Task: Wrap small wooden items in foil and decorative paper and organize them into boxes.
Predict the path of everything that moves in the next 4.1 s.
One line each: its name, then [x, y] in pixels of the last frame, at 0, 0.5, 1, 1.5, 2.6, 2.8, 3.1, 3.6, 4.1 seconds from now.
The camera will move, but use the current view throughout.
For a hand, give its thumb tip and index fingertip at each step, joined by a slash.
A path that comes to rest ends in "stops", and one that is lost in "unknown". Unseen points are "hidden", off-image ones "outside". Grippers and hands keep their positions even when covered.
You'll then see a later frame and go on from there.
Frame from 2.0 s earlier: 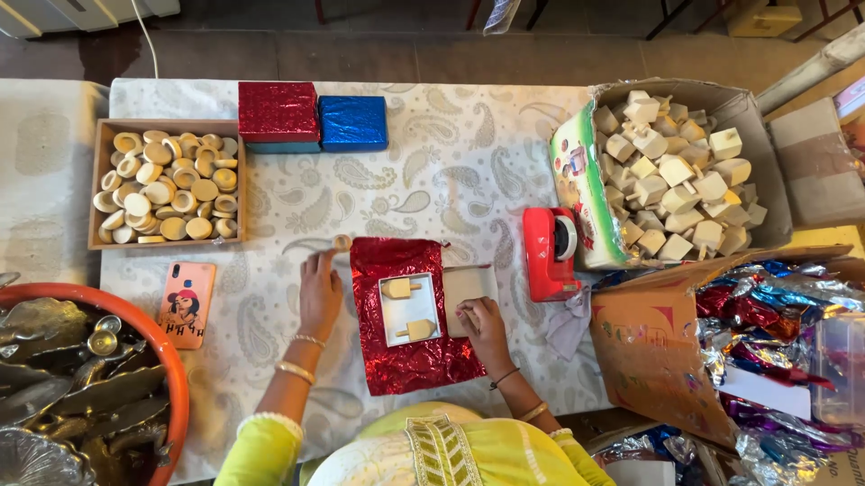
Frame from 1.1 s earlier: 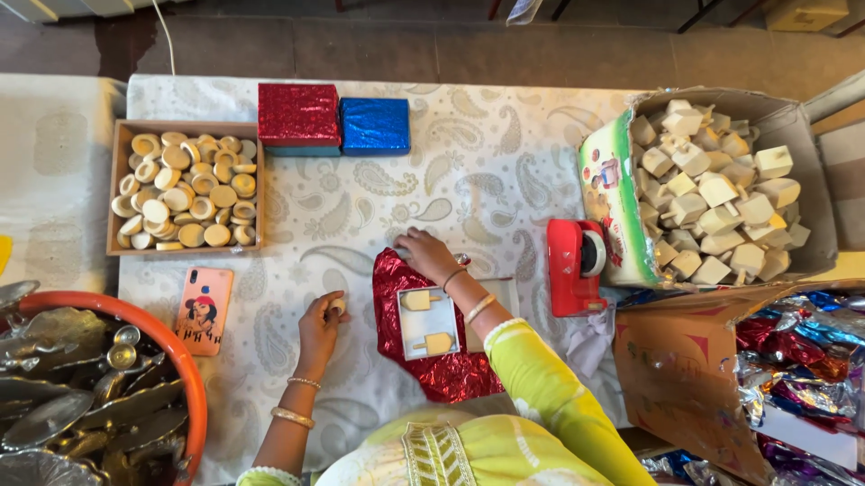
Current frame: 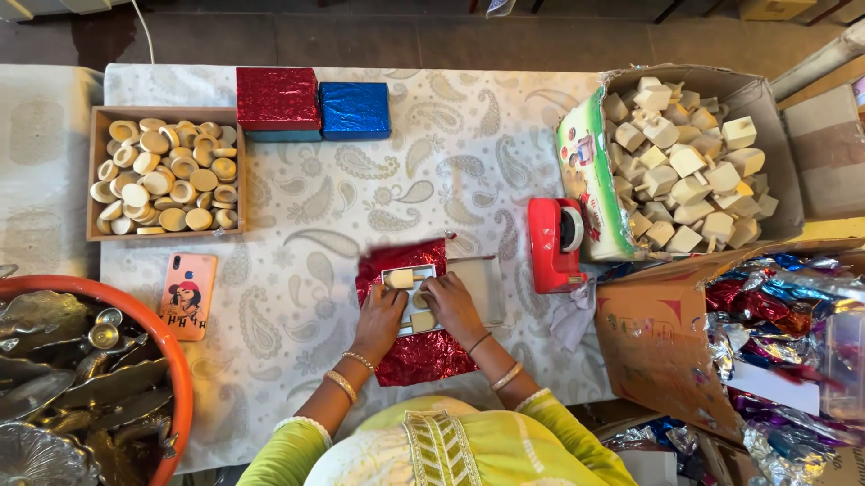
orange printed box lid: [474, 289] [474, 289] [472, 288] [461, 271] [413, 296] stops
left hand: [397, 309]/[404, 297] [392, 312]/[397, 287] [384, 284]/[378, 256] [380, 290]/[377, 283] [398, 296]/[386, 257] [400, 296]/[389, 258] [397, 299]/[394, 259] [400, 298]/[385, 268] [391, 304]/[381, 271]
right hand: [423, 297]/[425, 289] [430, 297]/[431, 288] [459, 330]/[458, 323] [481, 304]/[479, 296] [427, 307]/[436, 283] [421, 296]/[433, 267] [419, 276]/[426, 260] [420, 267]/[427, 251] [427, 317]/[430, 285]

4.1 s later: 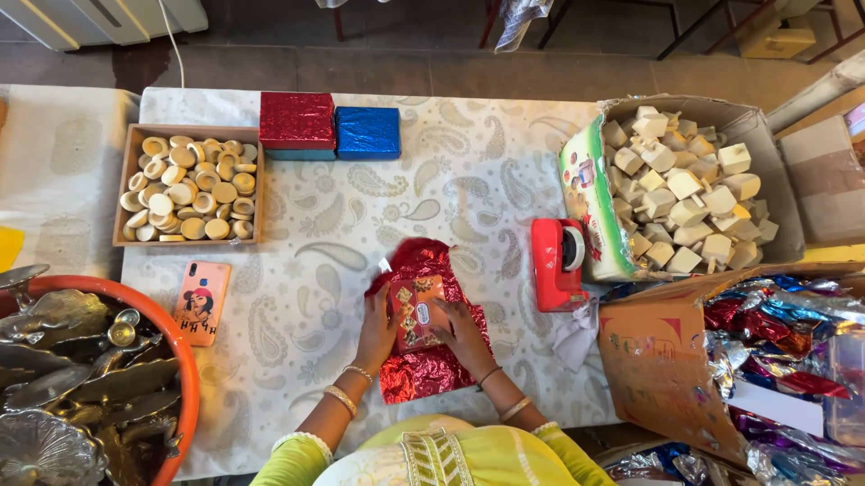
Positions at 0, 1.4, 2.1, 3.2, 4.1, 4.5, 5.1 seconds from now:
red and silver foil sheet: [427, 327] [415, 324] [373, 293] [403, 331] [399, 302] stops
orange printed box lid: [420, 311] [492, 286] [492, 294] stops
left hand: [398, 317]/[389, 284] [381, 331]/[369, 290] [392, 343]/[394, 299] [366, 305]/[364, 290] [399, 341]/[406, 313] stops
right hand: [432, 330]/[436, 298] [481, 313]/[481, 297] [394, 289]/[382, 286] [432, 285]/[433, 272] [476, 271]/[483, 252] [488, 306]/[515, 280] [493, 303]/[517, 275]

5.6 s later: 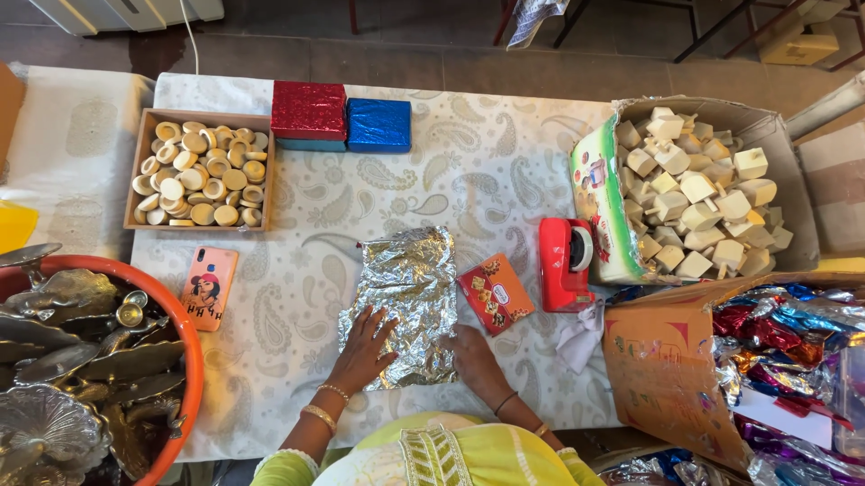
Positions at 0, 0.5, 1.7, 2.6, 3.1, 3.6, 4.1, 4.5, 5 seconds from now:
red and silver foil sheet: [404, 308] [401, 311] [388, 326] [403, 324] [405, 335] [418, 327] [399, 322] [411, 314] [405, 304]
left hand: [398, 353]/[396, 320] [403, 355]/[399, 320] [351, 301]/[343, 281] [349, 305]/[352, 287] [359, 311]/[365, 296] [368, 322]/[376, 293] [356, 280]/[351, 273] [375, 307]/[367, 315] [395, 300]/[401, 252]
right hand: [460, 360]/[438, 343] [439, 343]/[450, 320] [416, 314]/[424, 288] [439, 295]/[439, 279] [413, 320]/[416, 304] [407, 331]/[403, 303] [398, 315]/[401, 289] [402, 308]/[399, 284] [403, 313]/[405, 273]

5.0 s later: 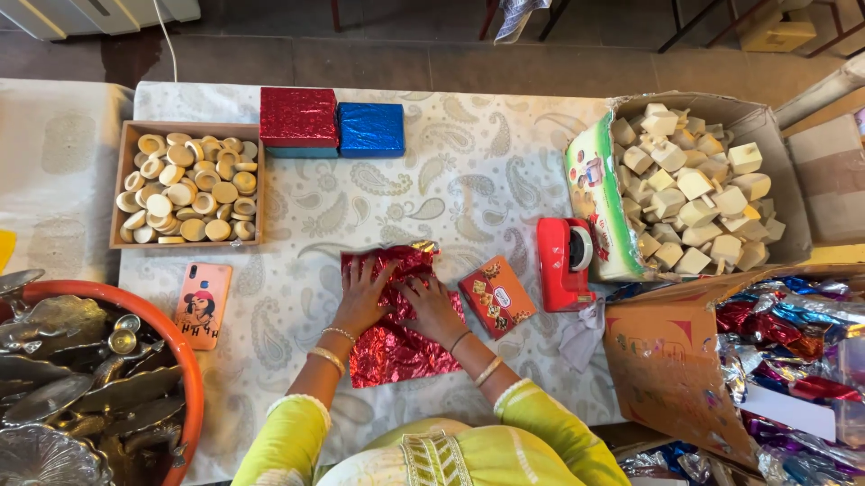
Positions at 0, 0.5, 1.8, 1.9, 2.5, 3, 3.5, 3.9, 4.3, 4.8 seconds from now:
red and silver foil sheet: [400, 315] [405, 309] [395, 294] [395, 294] [395, 294] [395, 294] [392, 295] [396, 299] [402, 316] [402, 317]
small white box tray: hidden hidden [393, 305] [394, 306] [397, 302] [396, 298] [395, 297] [396, 298] [403, 312] [411, 313]
left hand: [390, 309]/[394, 259] [396, 313]/[392, 262] [347, 313]/[351, 287] [351, 318]/[352, 296] [379, 338]/[360, 301] [375, 333]/[359, 298] [356, 261]/[350, 239] [385, 232]/[381, 221] [390, 295]/[389, 293] [382, 328]/[396, 305]
right hand: [398, 322]/[399, 281] [499, 298]/[528, 270] [397, 336]/[383, 313] [398, 338]/[389, 308] [420, 328]/[431, 285] [422, 324]/[431, 289] [418, 329]/[422, 290] [421, 326]/[421, 293] [419, 324]/[420, 294] [428, 294]/[431, 282]

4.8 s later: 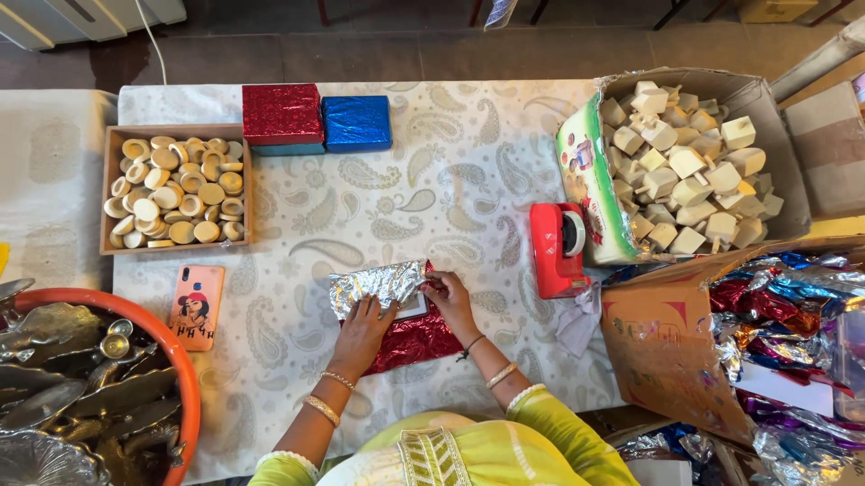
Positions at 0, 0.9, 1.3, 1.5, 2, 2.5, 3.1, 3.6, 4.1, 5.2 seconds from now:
red and silver foil sheet: [397, 312] [398, 313] [397, 312] [395, 313] [396, 311] [395, 312] [392, 312] [391, 305] [383, 293] [385, 293]
left hand: [377, 324]/[391, 300] [377, 327]/[391, 302] [376, 327]/[389, 303] [376, 327]/[388, 302] [374, 327]/[389, 301] [375, 326]/[387, 302] [377, 328]/[384, 299] [379, 326]/[378, 304] [371, 325]/[371, 306] [374, 327]/[390, 302]
right hand: [423, 288]/[426, 276] [423, 271]/[431, 263] [435, 270]/[437, 253] [423, 262]/[428, 253] [440, 247]/[441, 248] [426, 253]/[433, 246] [423, 291]/[432, 280] [414, 347]/[401, 334] [394, 295]/[399, 290] [396, 296]/[402, 291]

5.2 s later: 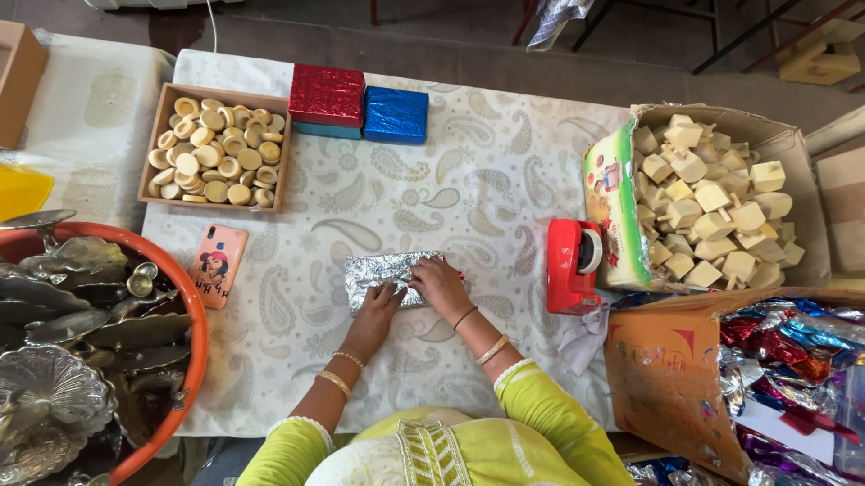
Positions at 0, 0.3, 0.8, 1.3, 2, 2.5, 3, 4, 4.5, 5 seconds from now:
piece of clear tape: hidden hidden hidden hidden [585, 290] [593, 301] [584, 309] [405, 281] stops
right hand: [410, 284]/[417, 280] [438, 289]/[444, 276] [454, 274]/[454, 264] [550, 301]/[555, 295] [586, 290]/[589, 290] [594, 298]/[597, 296] [583, 308]/[585, 307] [403, 280]/[408, 280] [401, 278]/[413, 267] [402, 283]/[411, 268]

